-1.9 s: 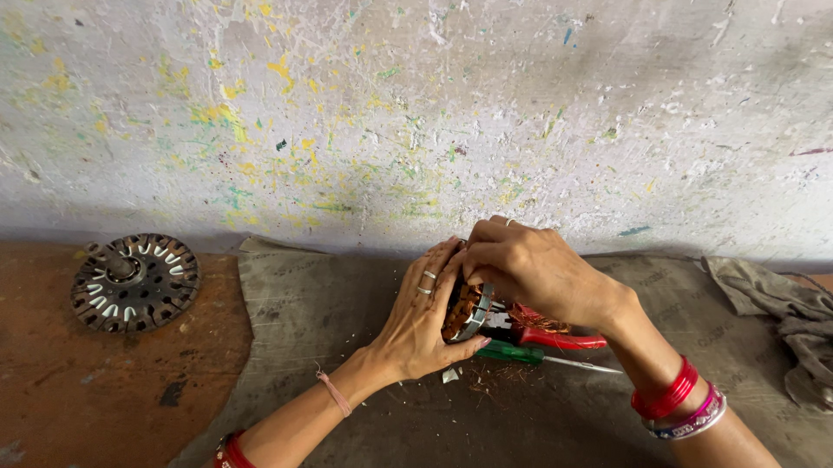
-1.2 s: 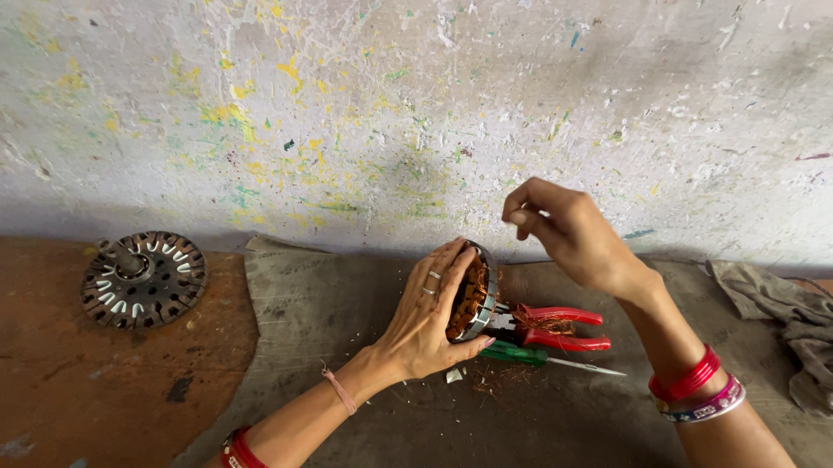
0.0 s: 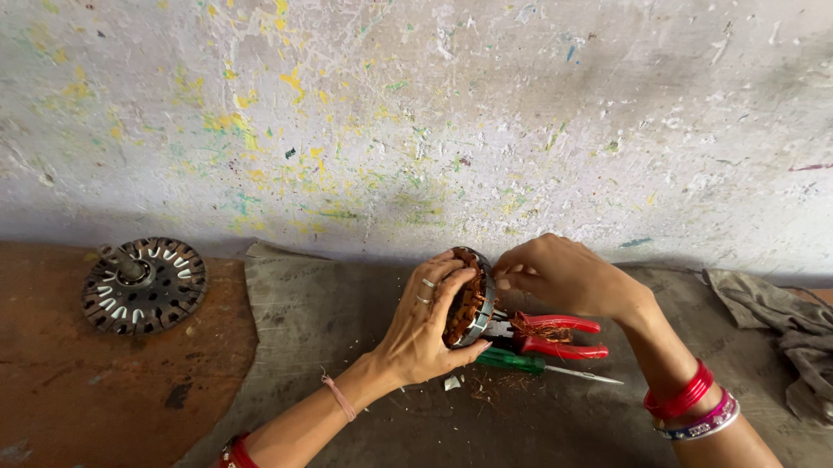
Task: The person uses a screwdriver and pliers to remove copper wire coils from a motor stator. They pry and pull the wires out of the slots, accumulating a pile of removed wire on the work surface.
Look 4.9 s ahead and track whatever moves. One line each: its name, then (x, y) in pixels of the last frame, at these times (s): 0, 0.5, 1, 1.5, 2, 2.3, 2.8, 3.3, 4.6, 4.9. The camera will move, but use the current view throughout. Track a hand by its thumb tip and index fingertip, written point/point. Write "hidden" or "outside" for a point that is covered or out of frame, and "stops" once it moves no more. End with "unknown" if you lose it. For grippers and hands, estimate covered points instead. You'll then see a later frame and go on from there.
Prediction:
left hand: (488, 348)/(472, 271) (488, 346)/(484, 271) (484, 339)/(481, 279) (486, 348)/(470, 264) (484, 357)/(461, 254) stops
right hand: (500, 281)/(492, 272) (497, 283)/(496, 291) (496, 283)/(505, 291) (495, 272)/(490, 262) (478, 297)/(479, 280) (465, 306)/(480, 278) (471, 288)/(487, 280) (482, 269)/(478, 270) (490, 287)/(483, 268) (501, 270)/(501, 268)

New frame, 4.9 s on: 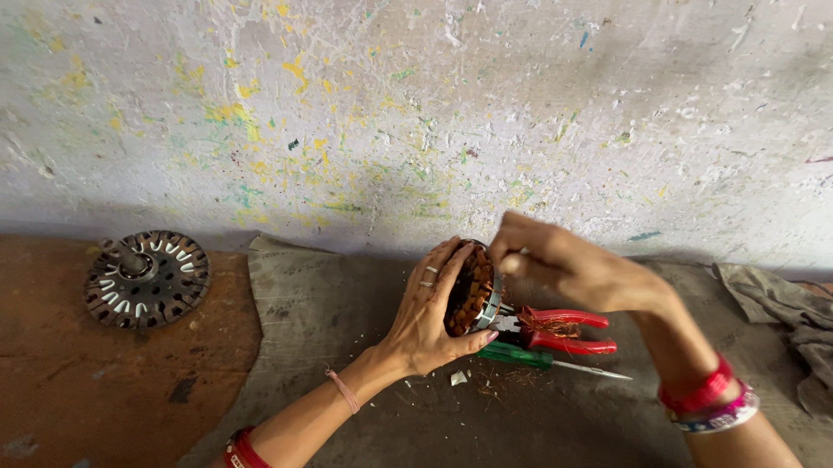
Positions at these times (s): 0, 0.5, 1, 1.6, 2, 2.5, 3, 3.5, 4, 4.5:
motor stator with copper coils: (475, 290) (470, 291) (469, 289) (445, 263) (457, 269) (442, 263) (449, 271) (452, 275) stops
green-handled screwdriver: (551, 361) (551, 361) (551, 361) (551, 361) (548, 371) (542, 358) (553, 302) (570, 298) (577, 194) (561, 202)
bunch of loose copper wire: (549, 325) (543, 324) (552, 325) (625, 343) stops
left hand: (494, 341)/(468, 245) (486, 351)/(476, 259) (481, 350)/(459, 238) (472, 300)/(430, 222) (483, 316)/(435, 228) (468, 305)/(433, 226) (471, 314)/(442, 236) (473, 314)/(456, 250) (471, 310)/(458, 256) (471, 309)/(458, 256)
right hand: (507, 265)/(507, 263) (540, 343)/(521, 314) (536, 332)/(529, 325) (550, 345)/(529, 328) (526, 380)/(520, 346) (528, 360)/(527, 345) (549, 319)/(552, 308) (552, 298)/(558, 290) (597, 177)/(588, 172) (579, 187)/(570, 186)

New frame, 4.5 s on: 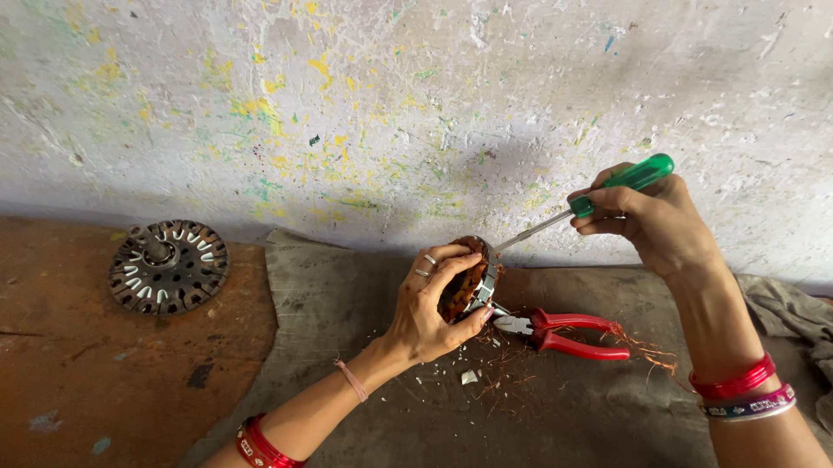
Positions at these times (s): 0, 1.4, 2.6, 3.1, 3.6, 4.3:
green-handled screwdriver: (583, 208) (580, 210) (561, 225) (541, 240) (547, 239) (545, 273)
left hand: (488, 312)/(477, 259) (488, 315)/(477, 260) (486, 315)/(478, 257) (488, 318)/(476, 241) (489, 319)/(482, 252) (483, 317)/(478, 254)
right hand: (603, 193)/(593, 191) (597, 195)/(592, 194) (577, 217)/(574, 216) (554, 238)/(547, 240) (567, 219)/(567, 228) (552, 281)/(531, 271)

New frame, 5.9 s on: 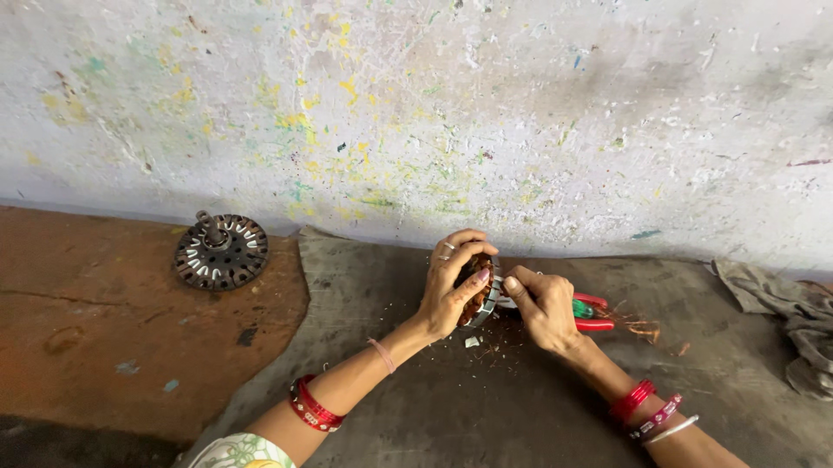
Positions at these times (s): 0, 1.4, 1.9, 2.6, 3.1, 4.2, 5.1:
motor stator with copper coils: (478, 287) (480, 293) (479, 297) (485, 283) (484, 281) (486, 288) (475, 267)
green-handled screwdriver: (557, 302) (584, 283) (555, 310) (561, 305) (582, 277) (567, 291) (567, 291)
left hand: (491, 273)/(493, 254) (488, 280)/(495, 261) (486, 284)/(496, 261) (499, 307)/(499, 267) (501, 307)/(501, 264) (505, 325)/(503, 251) (499, 285)/(478, 248)
right hand: (506, 278)/(516, 291) (513, 281)/(529, 289) (505, 281)/(519, 304) (503, 288)/(524, 308) (525, 280)/(541, 283) (502, 293)/(496, 281) (503, 282)/(502, 267)

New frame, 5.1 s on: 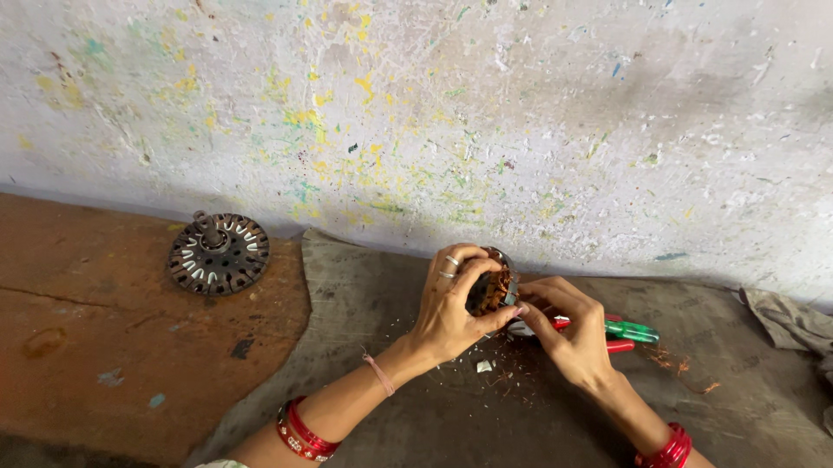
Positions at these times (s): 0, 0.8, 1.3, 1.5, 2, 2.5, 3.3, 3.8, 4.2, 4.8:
left hand: (518, 311)/(497, 268) (514, 316)/(493, 276) (513, 311)/(486, 290) (512, 311)/(488, 291) (503, 293)/(490, 282) (502, 280)/(499, 288) (488, 268)/(489, 284) (489, 273)/(490, 282) (490, 271)/(495, 275) (520, 309)/(499, 283)
right hand: (521, 306)/(520, 288) (520, 298)/(519, 299) (524, 306)/(522, 289) (524, 306)/(524, 293) (523, 304)/(526, 297) (501, 319)/(515, 272) (501, 321)/(522, 267) (505, 316)/(514, 280) (520, 302)/(524, 271) (522, 302)/(523, 273)

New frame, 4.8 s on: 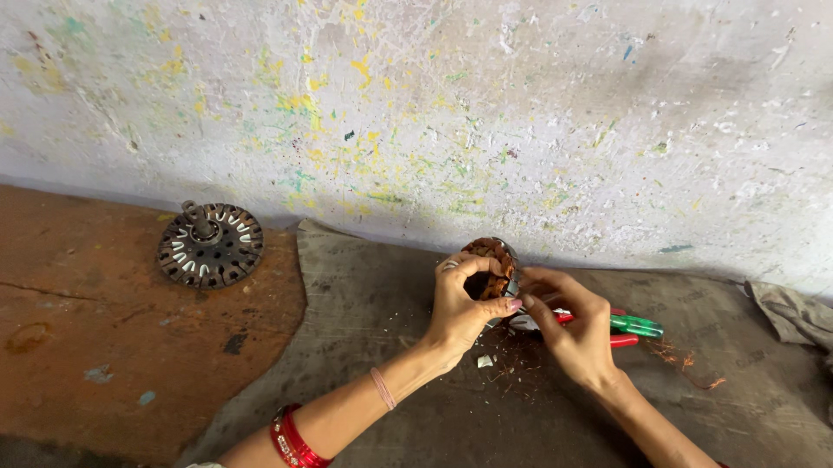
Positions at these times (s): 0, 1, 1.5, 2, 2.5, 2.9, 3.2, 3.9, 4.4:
green-handled screwdriver: (608, 321) (597, 288) (601, 289) (617, 282) (612, 286) (621, 291) (623, 262) (560, 285) (555, 305)
left hand: (524, 307)/(503, 279) (521, 299)/(501, 258) (520, 301)/(502, 263) stops
right hand: (527, 300)/(528, 270) (581, 283)/(578, 275) (574, 287)/(554, 266) (591, 292)/(556, 261) (584, 294)/(553, 265) (571, 292)/(549, 269) (569, 264)/(548, 255) (541, 276)/(536, 272) (538, 274)/(525, 270)

